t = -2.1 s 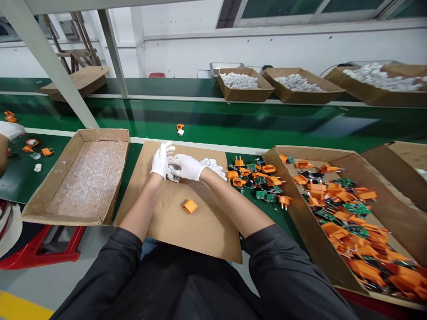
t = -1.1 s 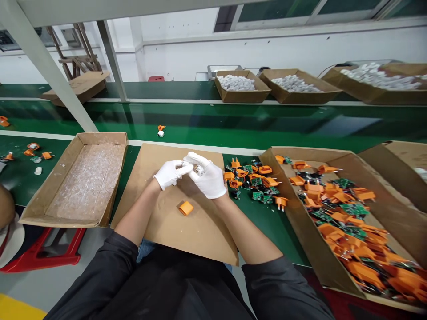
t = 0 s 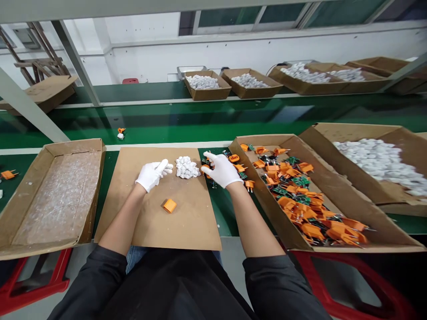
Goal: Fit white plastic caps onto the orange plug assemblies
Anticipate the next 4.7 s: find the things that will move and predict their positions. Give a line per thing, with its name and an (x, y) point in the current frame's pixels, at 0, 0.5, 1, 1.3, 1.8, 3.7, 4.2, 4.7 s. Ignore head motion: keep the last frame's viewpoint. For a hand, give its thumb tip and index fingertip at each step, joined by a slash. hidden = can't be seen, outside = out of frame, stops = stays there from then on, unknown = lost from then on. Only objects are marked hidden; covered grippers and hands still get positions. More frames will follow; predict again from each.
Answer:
orange plug assembly with circuit board: (207, 166) (197, 164) (179, 171) (182, 180) (182, 182) (182, 174) (181, 179) (183, 183)
left hand: (169, 159)/(171, 168) (178, 170)/(176, 156) (172, 162)/(174, 158) (178, 167)/(181, 165) (176, 164)/(183, 164) unknown
right hand: (203, 167)/(203, 153) (199, 159)/(198, 145) (185, 166)/(178, 163) (179, 170)/(173, 164) (180, 171)/(173, 165) (178, 175)/(177, 158) (180, 174)/(181, 162) (185, 171)/(186, 168)

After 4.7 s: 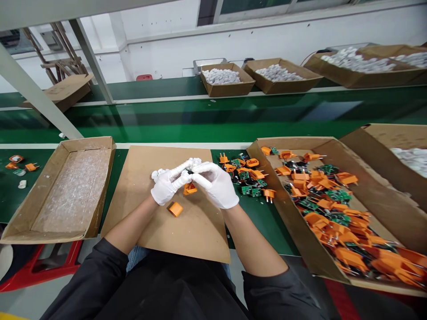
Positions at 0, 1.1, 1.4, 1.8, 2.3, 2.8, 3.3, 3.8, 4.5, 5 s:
orange plug assembly with circuit board: (190, 188) (181, 206) (191, 201) (193, 195) (195, 196) (192, 199) (192, 202) (190, 198) (193, 203) (193, 198)
right hand: (193, 175)/(195, 171) (188, 189)/(183, 180) (192, 185)/(184, 171) (194, 182)/(185, 175) (194, 182)/(192, 180) (195, 180)/(183, 172) (192, 186)/(185, 178) (188, 188)/(184, 177) (193, 185)/(188, 182) (189, 181)/(185, 176)

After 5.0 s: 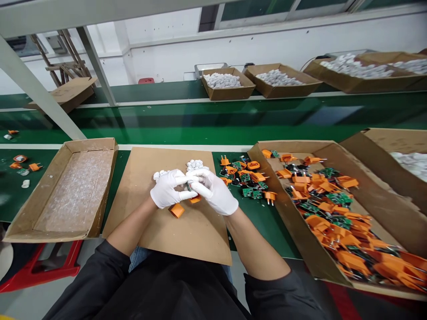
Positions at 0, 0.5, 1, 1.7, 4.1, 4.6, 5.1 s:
orange plug assembly with circuit board: (195, 199) (186, 196) (180, 168) (175, 169) (168, 184) (169, 174) (176, 167)
left hand: (196, 191)/(190, 187) (188, 175)/(193, 192) (194, 176)/(192, 187) (189, 176)/(184, 190) unknown
right hand: (191, 182)/(187, 177) (190, 185)/(187, 174) (187, 180)/(187, 169) (182, 183)/(184, 183) (191, 179)/(187, 169) (186, 184)/(182, 171) (184, 182)/(181, 181)

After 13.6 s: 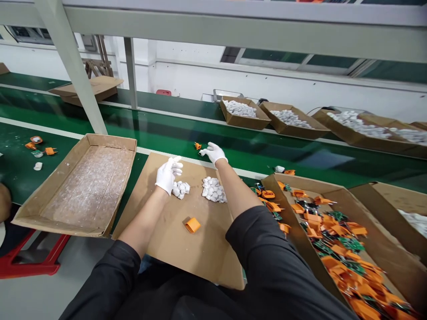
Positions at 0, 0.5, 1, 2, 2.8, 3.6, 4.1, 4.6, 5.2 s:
left hand: (174, 155)/(181, 158) (188, 164)/(188, 154) unknown
right hand: (203, 149)/(204, 145) (185, 177)/(184, 175) (179, 189)/(183, 189) (177, 190)/(174, 192) (196, 185)/(195, 179) (210, 181)/(213, 182) (212, 182)/(212, 184) (222, 177)/(221, 176) (206, 191)/(208, 170)

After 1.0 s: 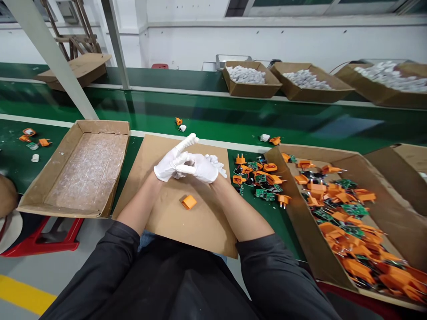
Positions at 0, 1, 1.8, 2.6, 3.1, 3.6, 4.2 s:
right hand: (171, 168)/(176, 168) (173, 170)/(170, 173) (191, 163)/(190, 158) (208, 158)/(212, 159) (210, 160)/(210, 161) (219, 153)/(219, 152) (202, 168)/(203, 147)

